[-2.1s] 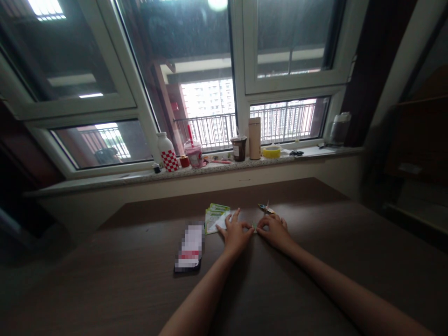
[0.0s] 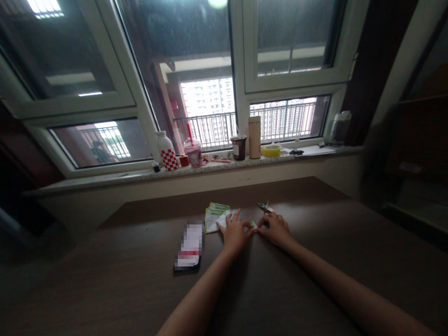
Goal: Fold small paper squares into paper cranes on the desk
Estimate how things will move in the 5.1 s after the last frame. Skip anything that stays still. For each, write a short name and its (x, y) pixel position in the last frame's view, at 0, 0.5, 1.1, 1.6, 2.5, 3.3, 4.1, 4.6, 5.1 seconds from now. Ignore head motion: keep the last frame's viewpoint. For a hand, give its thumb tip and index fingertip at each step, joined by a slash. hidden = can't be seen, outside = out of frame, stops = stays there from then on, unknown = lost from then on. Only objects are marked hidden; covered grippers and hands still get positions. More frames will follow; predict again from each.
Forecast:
left hand: (254, 229)/(252, 228) (254, 229)/(252, 227) (252, 227)/(253, 222) (255, 225)/(254, 218) (254, 225)/(254, 225) (255, 226)/(254, 227) (251, 221)/(251, 220) (255, 226)/(256, 223) (256, 227)/(256, 225)

